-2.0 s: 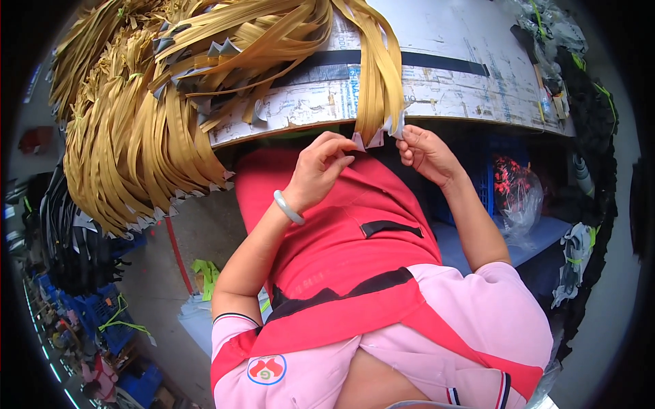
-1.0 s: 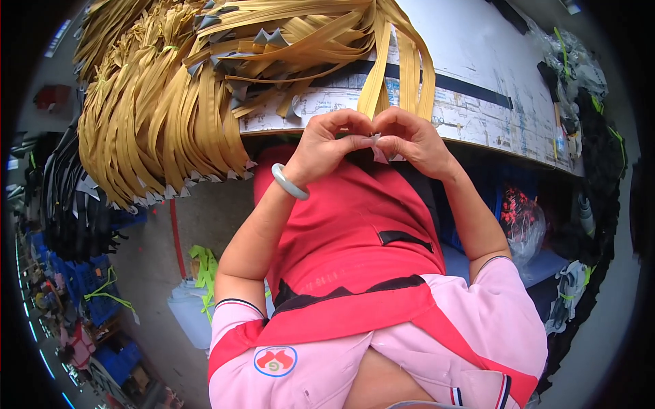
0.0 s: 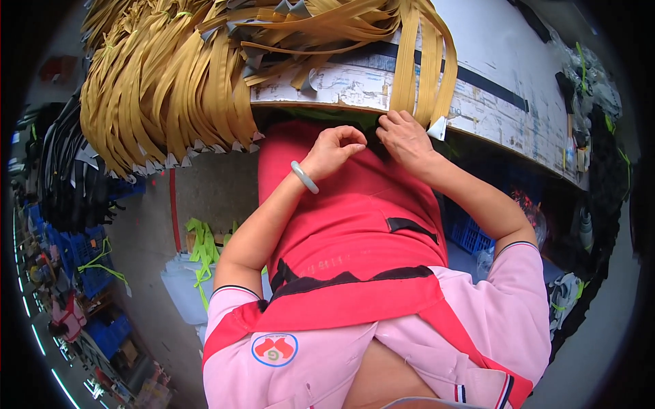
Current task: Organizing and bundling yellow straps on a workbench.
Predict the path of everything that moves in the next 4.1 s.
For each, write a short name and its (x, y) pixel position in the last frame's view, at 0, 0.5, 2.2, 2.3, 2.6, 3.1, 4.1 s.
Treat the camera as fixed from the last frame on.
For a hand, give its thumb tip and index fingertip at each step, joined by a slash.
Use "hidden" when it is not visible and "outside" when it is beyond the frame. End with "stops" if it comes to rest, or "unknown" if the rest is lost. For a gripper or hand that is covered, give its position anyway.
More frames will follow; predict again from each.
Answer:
yellow strap with grey tip: (404, 66) (397, 56) (382, 58) (381, 57) (382, 48) hidden hidden
yellow strap with grey tip: hidden hidden (407, 63) (407, 63) (407, 63) (407, 63) (389, 76)
left hand: (362, 147)/(363, 144) (359, 120)/(361, 115) (363, 121)/(355, 120) (363, 121)/(354, 120) (336, 96)/(330, 100) (316, 123)/(321, 119) (367, 138)/(375, 140)
right hand: (384, 140)/(385, 135) (377, 112)/(377, 113) (377, 102)/(381, 112) (379, 100)/(384, 110) (385, 101)/(388, 113) (426, 124)/(428, 132) (382, 160)/(381, 148)

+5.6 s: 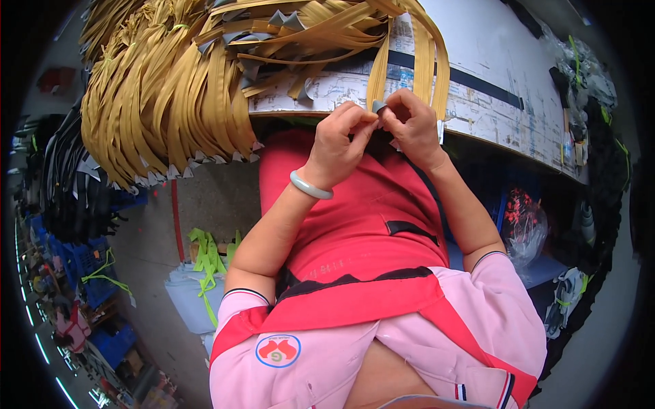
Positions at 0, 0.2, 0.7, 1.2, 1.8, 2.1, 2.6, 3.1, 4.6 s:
yellow strap with grey tip: (379, 70) (396, 72) (372, 71) hidden hidden hidden hidden hidden hidden
yellow strap with grey tip: (422, 61) (422, 61) (422, 61) (422, 61) (395, 76) (386, 68) (391, 56) (378, 67) hidden
left hand: (373, 125)/(376, 119) (362, 122)/(363, 117) (354, 124)/(345, 124) (344, 139)/(348, 135) (376, 151)/(381, 141) (370, 137)/(370, 131) (359, 115)/(357, 116) (352, 120)/(353, 114) (325, 142)/(329, 138)
right hand: (382, 109)/(385, 108) (382, 117)/(380, 113) (383, 120)/(385, 127) (405, 158)/(404, 151) (391, 137)/(390, 138) (381, 136)/(379, 130) (367, 114)/(377, 109) (384, 98)/(379, 107) (428, 149)/(431, 140)

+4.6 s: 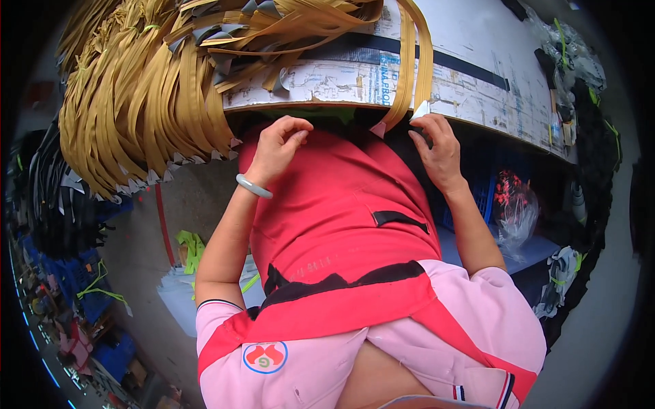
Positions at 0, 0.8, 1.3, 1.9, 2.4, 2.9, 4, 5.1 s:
yellow strap with grey tip: (425, 59) (383, 51) (381, 41) (369, 48) (369, 45) (369, 47) (352, 45) hidden
yellow strap with grey tip: (405, 70) (405, 70) (405, 70) (405, 70) (405, 70) (405, 70) (383, 54) (359, 80)
left hand: (304, 133)/(309, 129) (377, 118)/(379, 114) (360, 106)/(359, 92) (354, 115)/(353, 108) (353, 119)/(354, 114) (352, 111)/(350, 107) (319, 100)/(314, 100) (342, 151)/(350, 142)
right hand: (413, 134)/(416, 125) (382, 126)/(389, 107) (373, 94)/(371, 99) (366, 102)/(365, 105) (362, 113)/(364, 114) (362, 110)/(370, 109) (362, 100)/(364, 108) (363, 135)/(356, 131)

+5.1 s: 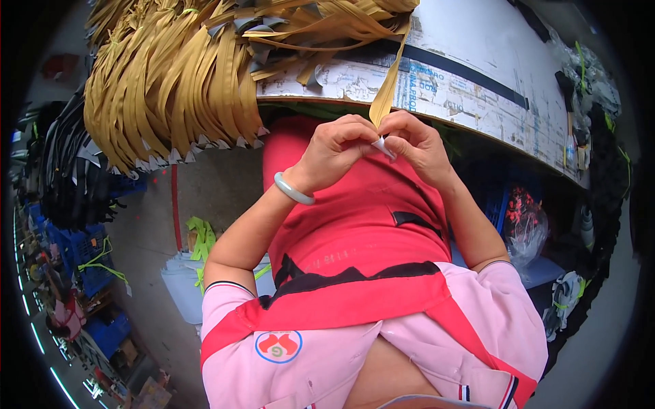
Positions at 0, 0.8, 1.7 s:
yellow strap with grey tip: (388, 84) (385, 71) (378, 69)
left hand: (368, 149)/(376, 140) (371, 135)/(369, 126) (358, 135)/(353, 134)
right hand: (389, 134)/(382, 131) (381, 132)/(389, 132) (379, 118)/(384, 125)

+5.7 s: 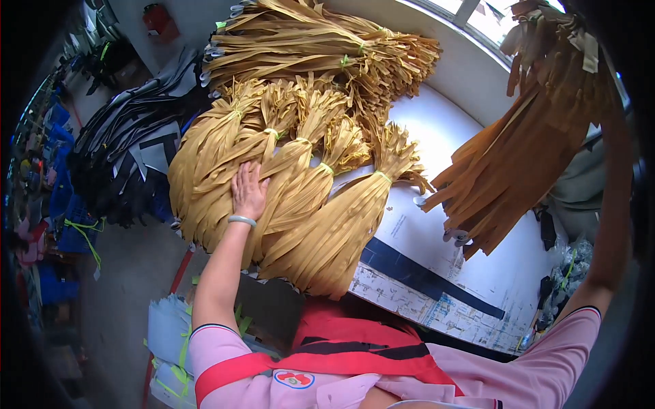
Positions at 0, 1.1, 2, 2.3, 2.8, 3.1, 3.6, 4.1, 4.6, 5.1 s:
bundle of yellow straps with white tips: (343, 227) (343, 227) (349, 228) (349, 228) (348, 228) (354, 224) (353, 224) (348, 226) (354, 218) (356, 223)
left hand: (264, 181)/(255, 165) (269, 201)/(260, 182) (266, 193)/(259, 177) (268, 190)/(261, 174) (275, 91)/(279, 82) (319, 25)/(324, 20) (290, 18)/(283, 9) (254, 193)/(259, 195) (293, 353)/(292, 354) (302, 358)/(299, 356)

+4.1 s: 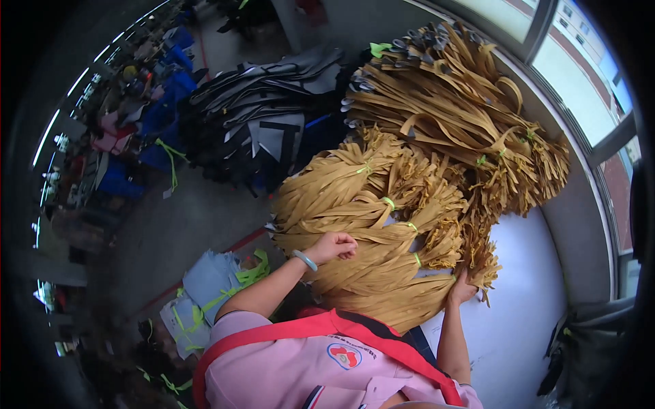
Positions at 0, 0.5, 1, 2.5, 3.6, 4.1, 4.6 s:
bundle of yellow straps with white tips: (409, 299) (417, 292) (417, 297) outside hidden outside (444, 393)
left hand: (355, 247)/(357, 249) (304, 356)/(303, 355) (308, 364)/(306, 360) outside/(359, 404) outside outside (386, 389)/(395, 391)
right hand: (464, 268)/(472, 277) (470, 263)/(480, 275) (468, 259)/(475, 268) outside unknown

